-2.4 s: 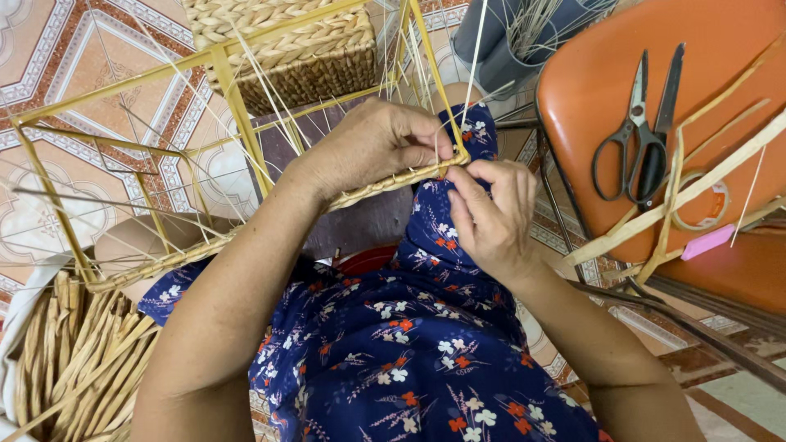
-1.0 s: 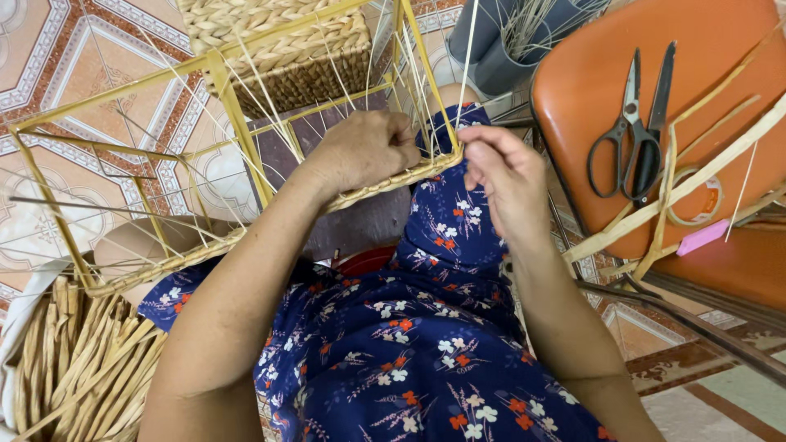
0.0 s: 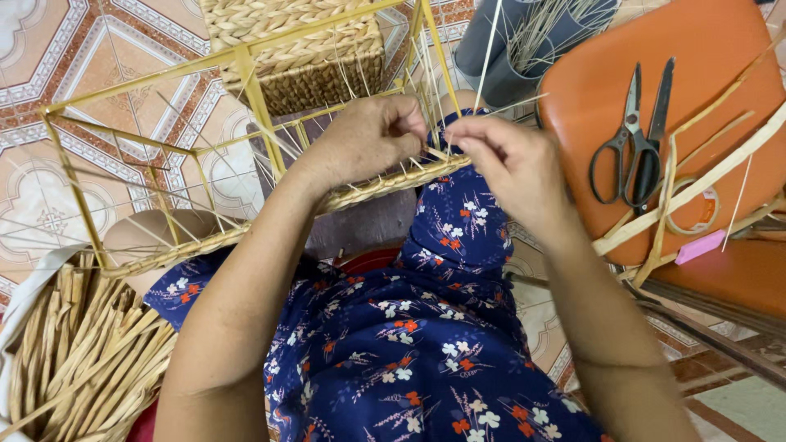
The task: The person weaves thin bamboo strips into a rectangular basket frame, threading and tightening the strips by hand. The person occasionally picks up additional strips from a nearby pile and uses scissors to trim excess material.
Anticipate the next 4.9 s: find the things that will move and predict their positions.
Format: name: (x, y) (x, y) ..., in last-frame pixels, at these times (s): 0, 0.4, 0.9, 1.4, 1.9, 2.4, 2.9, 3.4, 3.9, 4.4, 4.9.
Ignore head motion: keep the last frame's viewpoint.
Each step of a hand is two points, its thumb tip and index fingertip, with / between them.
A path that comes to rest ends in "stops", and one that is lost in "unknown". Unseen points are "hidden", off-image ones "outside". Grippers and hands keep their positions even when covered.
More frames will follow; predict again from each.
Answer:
yellow rectangular basket frame with woven base: (260, 145) (263, 141) (264, 144) (267, 141) (268, 142) (268, 140) (272, 136) (272, 136) (275, 132) (277, 133) (282, 136)
thin pale bamboo strip: (491, 112) (498, 183) (501, 116) (506, 114) (508, 113) (434, 187) (434, 179) (477, 118) (483, 113) (483, 122) (508, 113)
left hand: (420, 146)/(416, 143) (394, 162)/(388, 150) (419, 212)/(428, 173) (422, 200)/(427, 164) (446, 181)/(427, 177) (417, 202)/(405, 198) (411, 178)/(397, 163) (413, 180)/(408, 159) (414, 157)/(421, 154) (402, 160)/(397, 158) (377, 152)/(377, 140)
right hand: (466, 141)/(457, 127) (435, 154)/(424, 152) (443, 134)/(432, 133) (440, 152)/(437, 149) (442, 159)/(434, 161) (451, 186)/(447, 167) (441, 185)/(450, 175) (438, 181)/(449, 178) (429, 174)/(443, 172) (445, 174)/(444, 164) (489, 173)/(488, 157)

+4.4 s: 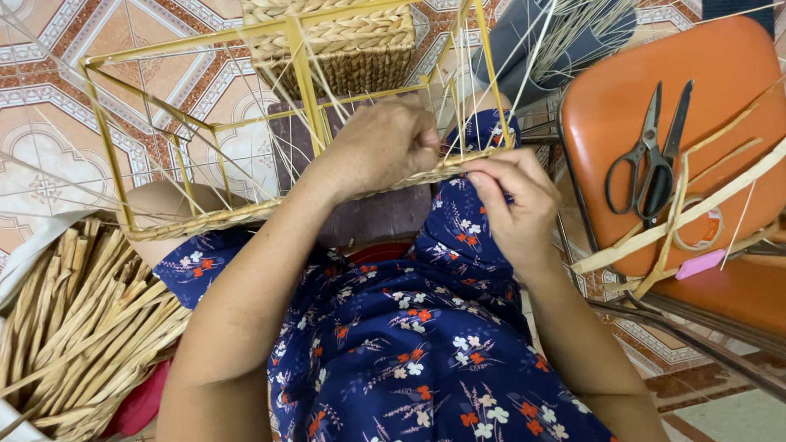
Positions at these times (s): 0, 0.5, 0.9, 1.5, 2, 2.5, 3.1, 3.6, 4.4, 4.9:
yellow rectangular basket frame with woven base: (307, 115) (312, 118) (308, 116) (351, 119) (343, 127) (347, 131) (348, 137) (362, 117) (366, 106) (353, 128)
thin pale bamboo strip: (510, 125) (540, 117) hidden hidden hidden hidden hidden hidden hidden hidden
left hand: (428, 155)/(423, 152) (416, 142)/(418, 129) (388, 207)/(375, 169) (385, 212)/(373, 191) (272, 238)/(254, 217) (290, 220)/(275, 216) (198, 286)/(175, 261) (200, 262)/(177, 237) (207, 228)/(208, 210) (211, 274)/(187, 278)
right hand: (473, 172)/(474, 161) (515, 175)/(516, 159) (467, 184)/(481, 142) (485, 178)/(490, 147) (342, 227)/(329, 196) (330, 210)/(331, 193) (333, 216)/(332, 192) (335, 205)/(342, 189) (353, 217)/(339, 181) (527, 197)/(525, 180)

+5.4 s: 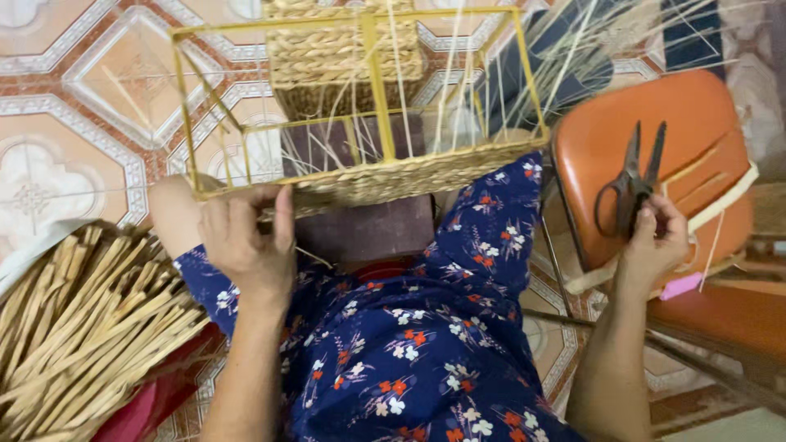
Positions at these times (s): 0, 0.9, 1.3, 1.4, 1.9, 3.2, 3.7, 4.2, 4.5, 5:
yellow rectangular basket frame with woven base: (366, 120) (383, 115) (388, 111) (392, 109) (403, 111) (390, 109) stops
black-handled scissors: (626, 184) (621, 181) (531, 242) (468, 245) (375, 224) (554, 176) hidden hidden hidden hidden
black-handled knife: (648, 179) (641, 166) (628, 181) (628, 181) (628, 181) (628, 181) hidden hidden hidden hidden
long flat dried fiber strip: (92, 356) (92, 356) (92, 356) (92, 356) (92, 356) (92, 356) (92, 356) (92, 356) (92, 356) (44, 384)
left hand: (283, 189)/(268, 197) (272, 204)/(259, 210) (267, 205)/(254, 210) (268, 204)/(255, 210) (267, 201)/(254, 206) (195, 225)/(182, 230) (25, 304)/outside (76, 311)/(74, 306) (121, 326)/(116, 324) (83, 319)/(64, 327)
right hand: (643, 212)/(651, 201) (620, 203)/(641, 186) (534, 227)/(509, 193) (461, 246)/(440, 223) (388, 238)/(361, 221) (563, 204)/(534, 172) (578, 166)/(594, 158) unknown

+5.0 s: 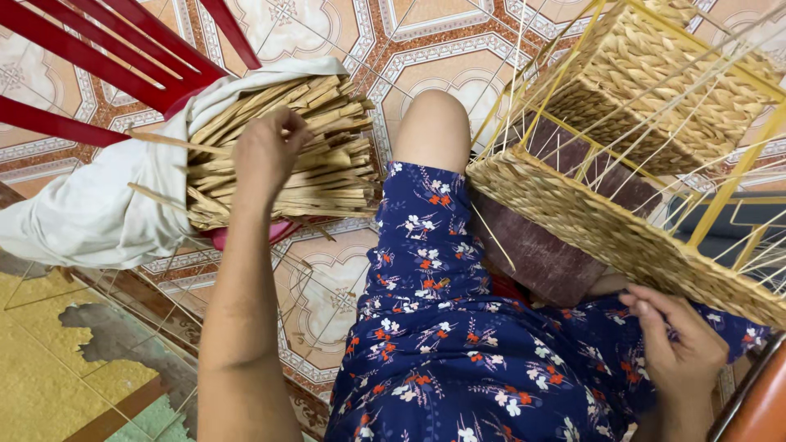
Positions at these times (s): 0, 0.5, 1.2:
yellow rectangular basket frame with woven base: (657, 166) (657, 166) (677, 190)
long flat dried fiber strip: (246, 155) (312, 159) outside
left hand: (313, 139)/(299, 134) (413, 181)/(418, 166) (483, 165)/(491, 152)
right hand: (641, 300)/(635, 289) (557, 294)/(552, 273) outside

